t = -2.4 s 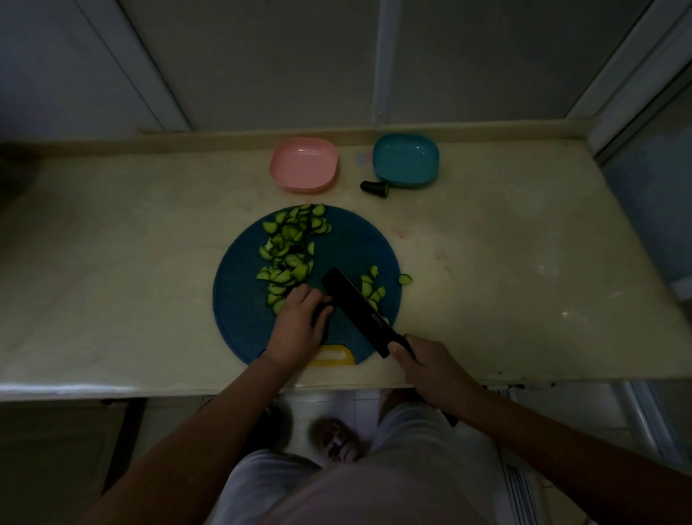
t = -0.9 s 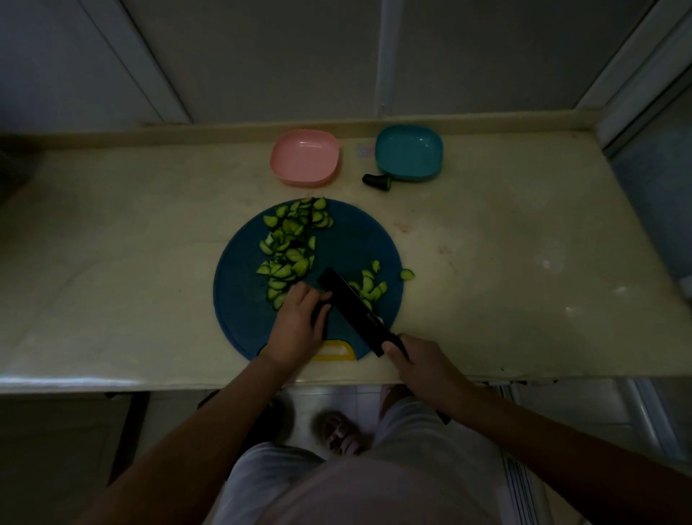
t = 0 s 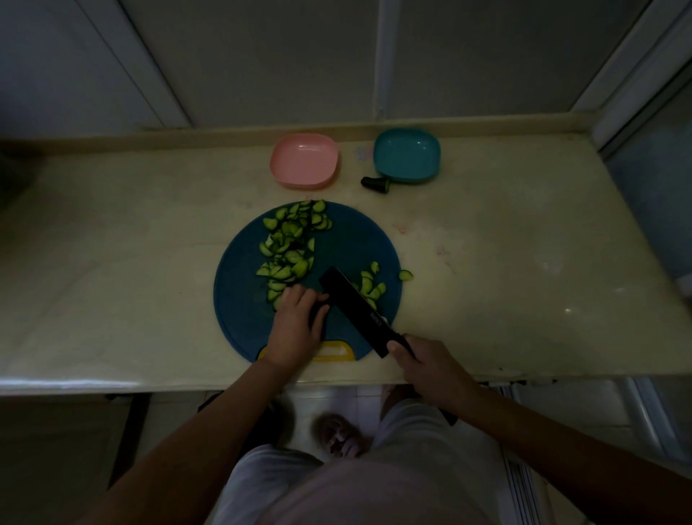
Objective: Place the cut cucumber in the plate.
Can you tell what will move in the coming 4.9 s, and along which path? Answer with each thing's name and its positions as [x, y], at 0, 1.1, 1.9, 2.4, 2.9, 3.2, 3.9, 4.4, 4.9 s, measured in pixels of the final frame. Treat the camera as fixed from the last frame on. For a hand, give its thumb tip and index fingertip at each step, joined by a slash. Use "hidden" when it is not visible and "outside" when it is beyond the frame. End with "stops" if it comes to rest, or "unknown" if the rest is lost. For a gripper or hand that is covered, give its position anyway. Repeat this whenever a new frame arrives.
left hand: [325, 302]/[320, 304] [323, 302]/[317, 306] [323, 305]/[318, 303] [324, 307]/[322, 302] [323, 307]/[321, 306] [322, 308]/[319, 307] [320, 306]/[317, 308] [321, 306]/[317, 310] [313, 311]/[319, 302]
right hand: [389, 342]/[399, 366] [383, 340]/[397, 365] [379, 338]/[387, 360] [388, 339]/[392, 361] [388, 340]/[391, 360] [378, 339]/[383, 358] [383, 341]/[389, 364] [376, 338]/[379, 357] [382, 336]/[389, 361]

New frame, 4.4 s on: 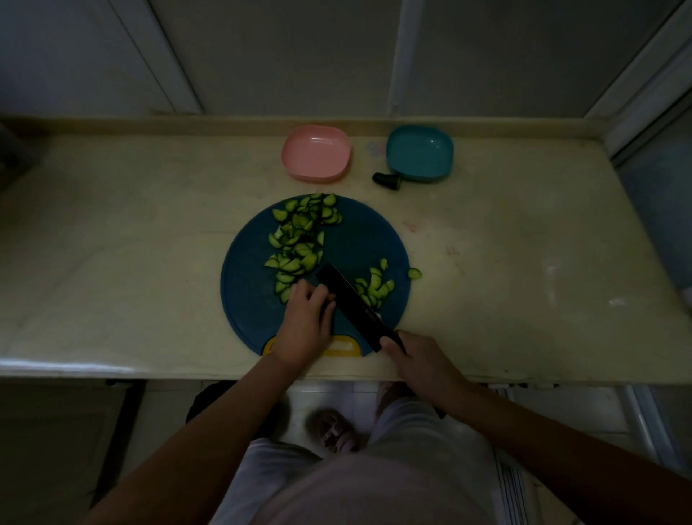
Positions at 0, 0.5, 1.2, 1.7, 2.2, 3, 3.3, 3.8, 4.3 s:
left hand: [329, 301]/[325, 305] [321, 305]/[327, 296] [321, 306]/[327, 297] [322, 304]/[325, 299] [321, 305]/[323, 301] [321, 305]/[320, 304] [322, 305]/[321, 306] [322, 305]/[320, 309] [318, 310]/[321, 299]
right hand: [384, 335]/[386, 354] [390, 333]/[396, 358] [383, 334]/[387, 355] [389, 336]/[395, 358] [384, 338]/[394, 363] [383, 337]/[389, 362] [381, 343]/[390, 369] [373, 337]/[382, 354] [381, 336]/[388, 360]

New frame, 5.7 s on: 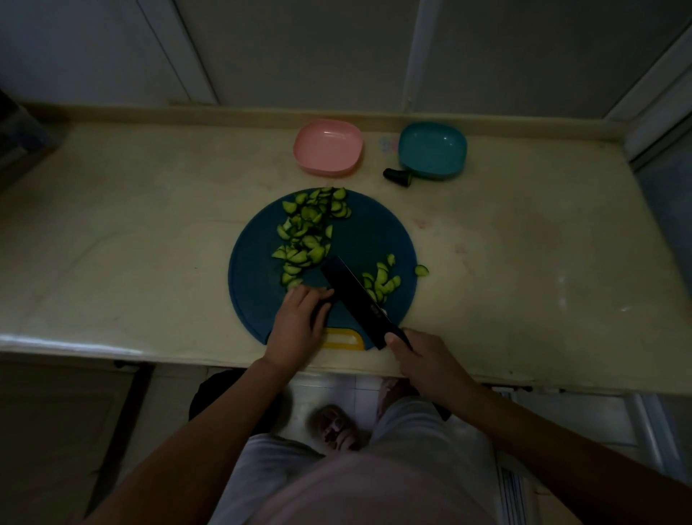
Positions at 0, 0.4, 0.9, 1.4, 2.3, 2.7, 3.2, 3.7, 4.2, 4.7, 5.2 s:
right hand: [386, 332]/[394, 360] [387, 336]/[397, 364] [376, 329]/[383, 351] [385, 334]/[391, 358] [383, 331]/[389, 351] [385, 337]/[395, 364] [383, 337]/[387, 358] [380, 334]/[388, 355] [387, 336]/[394, 359] [387, 334]/[395, 355] [381, 333]/[394, 354]

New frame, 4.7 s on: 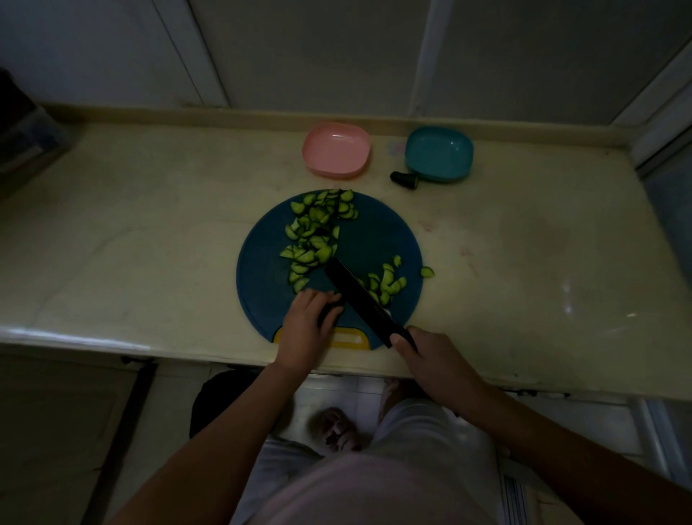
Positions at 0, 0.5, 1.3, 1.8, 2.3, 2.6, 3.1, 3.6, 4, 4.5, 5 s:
left hand: [338, 306]/[334, 300] [337, 307]/[333, 300] [337, 307]/[331, 304] [337, 308]/[330, 308] [335, 306]/[332, 299] [334, 308]/[331, 302] [334, 308]/[330, 305] [334, 308]/[327, 309] [335, 304]/[324, 312] [333, 309]/[330, 303] [333, 308]/[330, 305]

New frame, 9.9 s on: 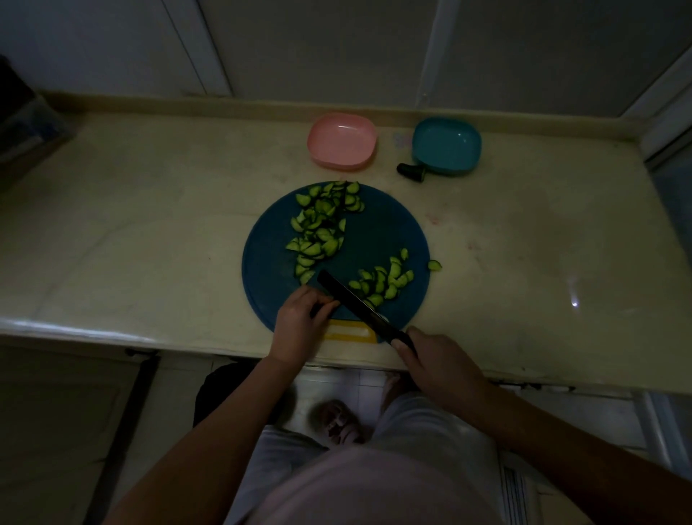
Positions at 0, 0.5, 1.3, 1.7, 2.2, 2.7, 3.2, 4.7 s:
black kitchen knife: [365, 312] [361, 311] [384, 324] [381, 321] [378, 320] [376, 318] [368, 316] [415, 238]
dark green cucumber half: [318, 307] [319, 292] [323, 291] [322, 291] [320, 291] [319, 290] [318, 290] hidden
left hand: [333, 304]/[327, 306] [338, 300]/[322, 310] [339, 300]/[321, 307] [336, 301]/[314, 309] [335, 300]/[313, 306] [335, 300]/[313, 307] [334, 299]/[312, 306] [377, 267]/[357, 222]
right hand: [393, 338]/[401, 346] [388, 333]/[399, 342] [413, 350]/[428, 369] [412, 346]/[428, 364] [407, 345]/[421, 359] [407, 342]/[420, 355] [399, 337]/[409, 345] [466, 282]/[478, 252]

